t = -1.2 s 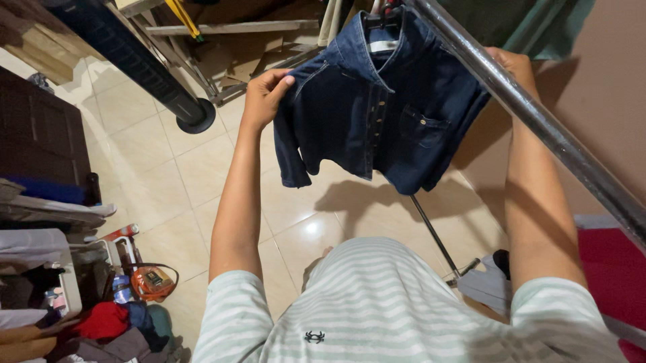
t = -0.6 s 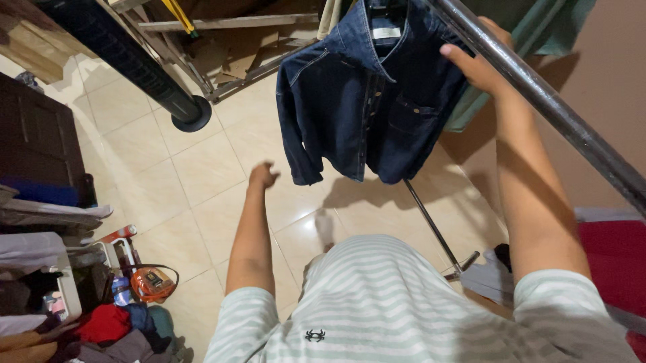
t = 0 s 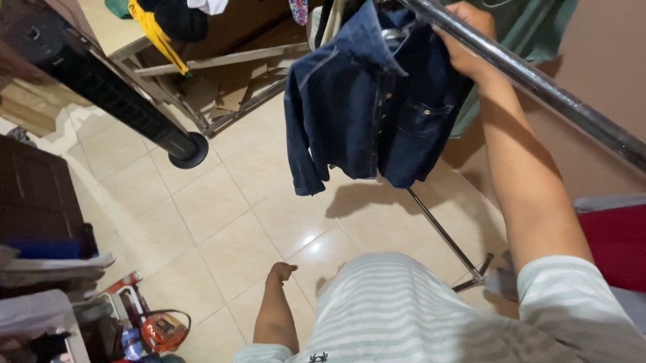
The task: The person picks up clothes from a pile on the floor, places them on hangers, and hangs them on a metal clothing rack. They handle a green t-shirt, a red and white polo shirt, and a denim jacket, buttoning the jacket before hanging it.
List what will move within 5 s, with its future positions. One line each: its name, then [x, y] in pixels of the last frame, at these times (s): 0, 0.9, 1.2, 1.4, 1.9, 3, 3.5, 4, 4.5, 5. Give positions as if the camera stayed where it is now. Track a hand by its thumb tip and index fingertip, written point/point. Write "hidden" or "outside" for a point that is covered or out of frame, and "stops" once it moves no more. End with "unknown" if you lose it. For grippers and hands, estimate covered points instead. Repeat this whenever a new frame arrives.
blue denim jacket on a black hanger: [376, 106] [414, 138] [442, 168] [469, 184] [560, 219] [629, 208] [613, 199] [614, 208] [640, 214] outside
left hand: [308, 258]/[297, 257] [313, 254]/[305, 255] [322, 258]/[314, 256] [322, 261]/[315, 261] [307, 230]/[314, 234] [325, 187]/[321, 188] [338, 179]/[333, 180] [358, 192]/[349, 187] [575, 173]/[586, 166] outside
right hand: [435, 25]/[438, 18] [480, 108]/[485, 102] [524, 144]/[534, 142] [562, 169]/[573, 169] outside outside outside [618, 231]/[639, 232] [532, 273]/[538, 276] [540, 292]/[551, 282]

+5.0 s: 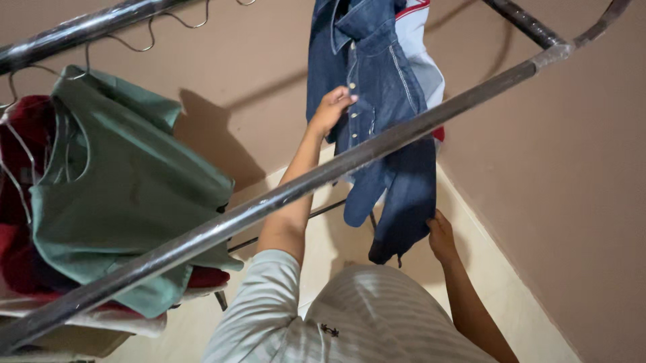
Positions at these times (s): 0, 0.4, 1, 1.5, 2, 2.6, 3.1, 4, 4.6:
blue denim jacket on a black hanger: [382, 116] [377, 123] [375, 123] [391, 200] [385, 214] [384, 217] [363, 174] stops
left hand: [355, 99]/[351, 100] [342, 148]/[344, 150] [320, 208]/[304, 204] [390, 289]/[386, 261] [392, 335]/[390, 326] [409, 338]/[406, 330] outside outside outside
right hand: [429, 221]/[421, 209] [429, 223]/[420, 211] [428, 221]/[419, 219] [424, 279]/[416, 280] [411, 325]/[403, 314] [425, 323]/[419, 311] [426, 340]/[427, 321] [471, 120]/[444, 114] [424, 68]/[408, 68]

